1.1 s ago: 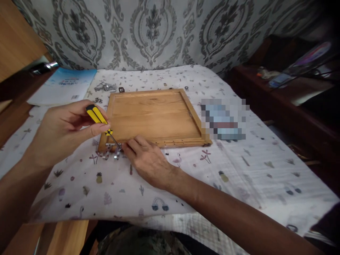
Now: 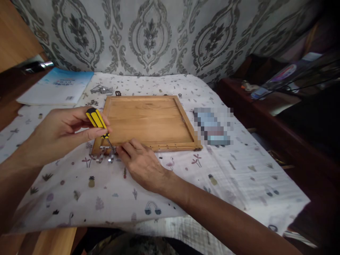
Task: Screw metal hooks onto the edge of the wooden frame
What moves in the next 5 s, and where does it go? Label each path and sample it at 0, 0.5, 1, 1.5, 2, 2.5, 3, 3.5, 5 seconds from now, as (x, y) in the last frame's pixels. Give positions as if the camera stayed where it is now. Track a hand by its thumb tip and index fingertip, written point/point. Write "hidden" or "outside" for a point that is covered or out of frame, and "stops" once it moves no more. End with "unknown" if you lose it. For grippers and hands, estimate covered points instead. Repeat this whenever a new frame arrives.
yellow and black screwdriver: (101, 129) (98, 128) (100, 128) (107, 128) (102, 128) (99, 135) (95, 133) (94, 134) (99, 136)
left hand: (108, 129)/(110, 127) (106, 129)/(105, 120) (105, 130)/(105, 121) (111, 130)/(113, 119) (112, 132)/(111, 114) (106, 101)/(108, 116) (101, 92)/(99, 105) (106, 91)/(104, 106) (116, 103)/(118, 104)

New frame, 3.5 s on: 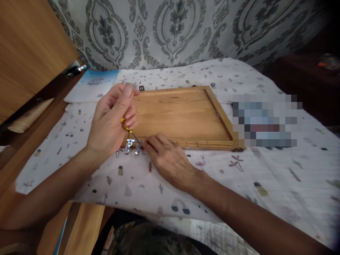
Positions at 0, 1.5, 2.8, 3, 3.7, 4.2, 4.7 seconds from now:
yellow and black screwdriver: (128, 127) (133, 130) (135, 128) (130, 122) (134, 121) (133, 123) (136, 122)
left hand: (141, 83)/(137, 100) (150, 95)/(152, 97) (153, 77)/(145, 100) (148, 79)/(153, 107) (145, 116)/(137, 114) (138, 125)/(144, 96) (145, 115)/(147, 108)

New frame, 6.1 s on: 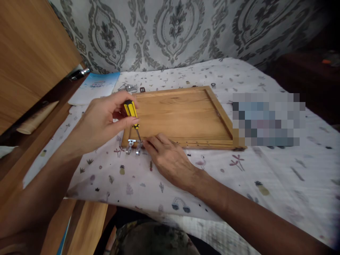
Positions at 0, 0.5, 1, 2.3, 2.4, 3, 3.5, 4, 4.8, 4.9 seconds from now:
yellow and black screwdriver: (134, 121) (131, 121) (131, 122) (132, 122) (132, 122) (133, 127) (128, 125) (130, 126) (135, 128) (133, 123)
left hand: (140, 120)/(137, 111) (140, 118)/(137, 107) (138, 121)/(141, 107) (140, 121)/(137, 112) (139, 121)/(138, 109) (142, 94)/(129, 113) (131, 83)/(130, 99) (134, 75)/(141, 99) (146, 85)/(146, 103) (141, 79)/(145, 101)

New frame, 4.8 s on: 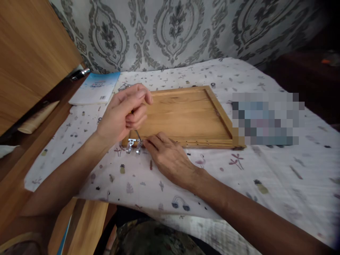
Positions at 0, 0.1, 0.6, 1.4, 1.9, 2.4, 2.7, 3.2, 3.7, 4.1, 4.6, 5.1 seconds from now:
yellow and black screwdriver: (135, 127) (133, 123) (135, 121) (131, 123) (130, 124) (132, 122) (130, 119) (130, 116) (128, 119) (131, 121) (136, 123) (138, 123)
left hand: (145, 85)/(146, 102) (141, 79)/(145, 101) (142, 75)/(145, 99) (140, 87)/(145, 109) (133, 81)/(142, 104) (139, 86)/(142, 105) (136, 83)/(138, 102) (137, 80)/(138, 97) (131, 83)/(135, 101) (139, 91)/(140, 104) (140, 86)/(144, 100) (152, 85)/(153, 99)

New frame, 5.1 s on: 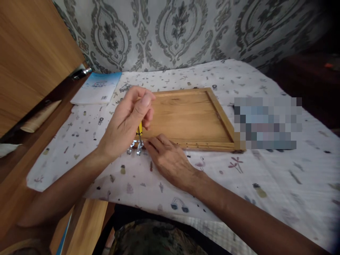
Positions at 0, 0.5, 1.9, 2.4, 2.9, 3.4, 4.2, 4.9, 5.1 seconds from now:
yellow and black screwdriver: (140, 127) (135, 128) (131, 125) (137, 132) (137, 132) (138, 132) (135, 130) (135, 126) (135, 124)
left hand: (155, 90)/(155, 103) (146, 88)/(149, 105) (144, 102)/(147, 107) (155, 92)/(150, 108) (153, 90)/(146, 110) (153, 93)/(147, 104) (141, 88)/(136, 99) (144, 85)/(146, 103) (134, 75)/(143, 105)

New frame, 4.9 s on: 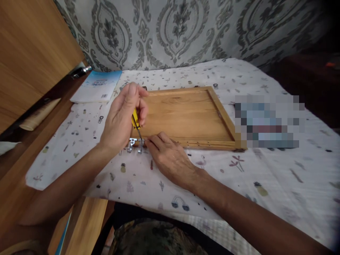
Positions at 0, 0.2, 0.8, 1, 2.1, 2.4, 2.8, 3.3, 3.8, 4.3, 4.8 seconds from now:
left hand: (146, 80)/(148, 99) (136, 70)/(145, 101) (146, 77)/(144, 102) (155, 82)/(151, 108) (146, 81)/(145, 117) (147, 83)/(142, 118) (155, 92)/(140, 125) (149, 81)/(145, 118) (139, 76)/(136, 118) (135, 79)/(136, 119) (153, 98)/(149, 121)

